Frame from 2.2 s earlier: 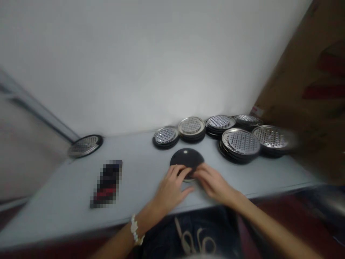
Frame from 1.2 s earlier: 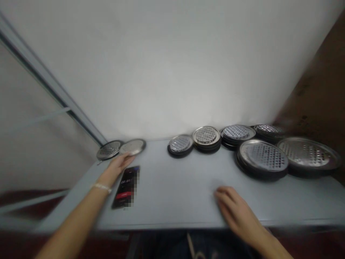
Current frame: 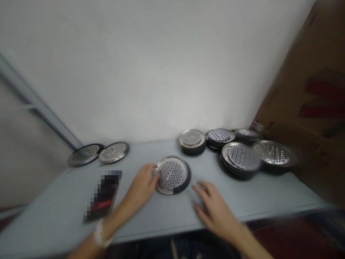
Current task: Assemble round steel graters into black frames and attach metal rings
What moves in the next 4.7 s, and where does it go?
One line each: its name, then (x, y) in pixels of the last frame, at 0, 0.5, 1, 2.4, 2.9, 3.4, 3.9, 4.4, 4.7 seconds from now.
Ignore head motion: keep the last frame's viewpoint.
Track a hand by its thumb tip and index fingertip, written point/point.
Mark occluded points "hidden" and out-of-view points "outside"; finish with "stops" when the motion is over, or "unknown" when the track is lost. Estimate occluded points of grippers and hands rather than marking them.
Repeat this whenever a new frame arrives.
perforated steel grater lid: (171, 174) (163, 177) (146, 187) (169, 188) (160, 167) (159, 155) (130, 159) (129, 164) (129, 167)
round black frame: (184, 182) (184, 179) (201, 177) stops
plain round steel plate: hidden hidden hidden (137, 194) (137, 194) (137, 194) (137, 194) (127, 193) (130, 192)
thin perforated metal disc: hidden hidden hidden hidden (178, 162) (186, 179) (163, 184) (155, 188) (155, 189)
left hand: (160, 174)/(161, 170) (151, 176)/(153, 171) (134, 176)/(137, 174) (158, 175)/(162, 170) (148, 162)/(152, 156) (144, 163)/(152, 155) (124, 168)/(121, 165) (133, 177)/(129, 173) (134, 179)/(131, 172)
right hand: (198, 205)/(192, 187) (189, 200)/(185, 188) (214, 193)/(213, 183) (171, 187)/(170, 170) (182, 153)/(182, 156) (189, 168)/(193, 167) (167, 172)/(170, 168) (160, 201)/(158, 183) (159, 198)/(160, 186)

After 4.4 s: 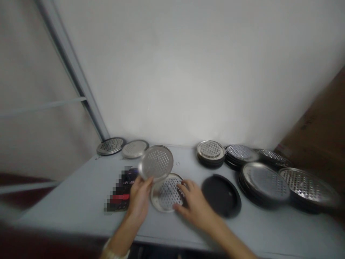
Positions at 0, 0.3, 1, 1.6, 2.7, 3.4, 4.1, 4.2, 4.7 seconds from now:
perforated steel grater lid: (156, 163) (158, 166) (159, 168) (164, 171) (177, 217) (179, 213) (181, 208) (184, 208) (195, 208)
round black frame: (221, 195) (221, 195) (221, 195) (221, 195) (221, 195) (221, 195) (216, 201) (208, 213) (211, 215)
plain round steel plate: (168, 193) (168, 193) (168, 195) (179, 211) (179, 244) hidden hidden hidden hidden
thin perforated metal disc: (172, 193) (171, 193) (170, 196) (180, 211) hidden hidden hidden hidden hidden
left hand: (155, 176)/(151, 172) (156, 179)/(153, 171) (157, 179)/(154, 171) (154, 183)/(152, 179) (168, 247)/(175, 216) (173, 242)/(176, 215) (175, 235)/(177, 208) (178, 235)/(180, 208) (187, 225)/(193, 208)
right hand: (176, 207)/(175, 188) (174, 204)/(176, 191) (172, 208)/(174, 190) (182, 232)/(185, 199) (189, 254)/(192, 209) (195, 235)/(196, 204) (213, 226)/(222, 210) (206, 237)/(213, 207) (206, 240)/(209, 199)

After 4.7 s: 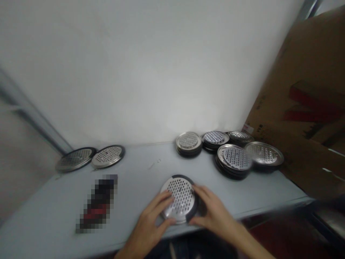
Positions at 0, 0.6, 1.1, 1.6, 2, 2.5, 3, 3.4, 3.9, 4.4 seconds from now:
perforated steel grater lid: (178, 199) (184, 204) (173, 195) hidden hidden hidden hidden hidden hidden hidden
round black frame: (192, 200) (200, 207) (193, 195) (182, 181) stops
plain round steel plate: hidden hidden (174, 203) (183, 197) stops
small metal clip: (151, 165) (152, 164) (153, 167) (162, 167) (174, 159) (176, 157) (177, 156) (175, 161) (176, 159) (177, 158)
small metal ring: (159, 161) (159, 161) (159, 161) (159, 161) (158, 160) (157, 159) (171, 159) (174, 162) (175, 160) (175, 158)
left hand: (172, 216)/(175, 199) (152, 167)/(152, 164) (151, 168)/(151, 169) (160, 169)/(162, 169) (172, 159)/(173, 160) (158, 162)/(159, 162) (171, 161)/(172, 160) (175, 162)/(177, 163) (176, 161)/(178, 161) (176, 159)/(178, 159)
right hand: (190, 223)/(190, 187) (200, 226)/(198, 207) (201, 197)/(197, 186) (172, 165)/(169, 165) (173, 162)/(172, 165) (177, 158)/(175, 161) (179, 158)/(175, 156) (178, 162)/(174, 161) (177, 158)/(175, 160) (178, 158)/(176, 158)

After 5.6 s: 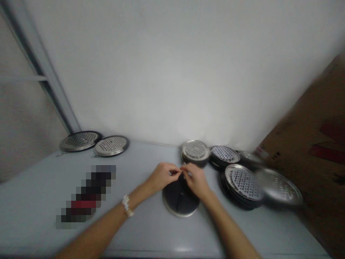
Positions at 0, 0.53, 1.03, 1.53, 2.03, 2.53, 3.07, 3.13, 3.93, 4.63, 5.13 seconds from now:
left hand: (180, 174)/(182, 176) (176, 171)/(179, 172) (180, 171)/(183, 173) (180, 173)/(183, 175) (179, 173)/(180, 176) (175, 173)/(177, 175) (174, 175)/(176, 178) (174, 175)/(176, 178) (176, 173)/(176, 178) (183, 169)/(180, 168) (182, 169)/(180, 164)
right hand: (184, 170)/(179, 171) (183, 170)/(178, 171) (183, 170)/(179, 171) (183, 170)/(180, 171) (183, 171)/(179, 172) (185, 168)/(182, 162) (181, 169)/(178, 170) (180, 170)/(178, 172) (182, 172)/(178, 174) (187, 163)/(185, 165) (182, 166)/(181, 168)

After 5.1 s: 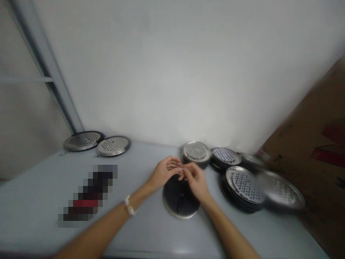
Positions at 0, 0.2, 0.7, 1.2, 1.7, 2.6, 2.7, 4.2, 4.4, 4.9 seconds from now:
left hand: (183, 170)/(180, 165) (184, 171)/(182, 169) (183, 172)/(181, 171) (184, 171)/(183, 168) (183, 173)/(180, 169) (184, 170)/(182, 168) (183, 169)/(182, 169) (174, 208)/(178, 215) (174, 208)/(178, 216) (176, 209)/(179, 218)
right hand: (183, 167)/(182, 169) (183, 167)/(182, 169) (182, 169)/(181, 171) (184, 167)/(183, 169) (183, 168)/(181, 170) (183, 167)/(182, 169) (183, 167)/(182, 169) (187, 216)/(179, 216) stops

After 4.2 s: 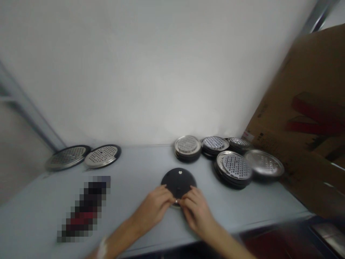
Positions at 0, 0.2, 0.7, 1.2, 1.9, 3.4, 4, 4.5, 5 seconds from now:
round black frame: (179, 186) (179, 186) (179, 186) (179, 186) (182, 183) hidden (84, 150) stops
perforated steel grater lid: (188, 145) (188, 145) (188, 145) (188, 145) (188, 145) (188, 145) (187, 145) (183, 143) (168, 164)
round black frame with yellow insert: (188, 157) (188, 157) (188, 157) (188, 157) (188, 157) (188, 157) (197, 155) (194, 153) (180, 177)
left hand: (172, 201)/(176, 206) (172, 202)/(176, 208) (174, 202)/(178, 209) (176, 201)/(180, 208) (184, 216)/(187, 192) unknown
right hand: (185, 206)/(177, 208) (184, 206)/(176, 208) (185, 205)/(179, 208) (188, 204)/(181, 208) (191, 199)/(184, 202) (204, 207)/(198, 201) (207, 204)/(200, 197) stops

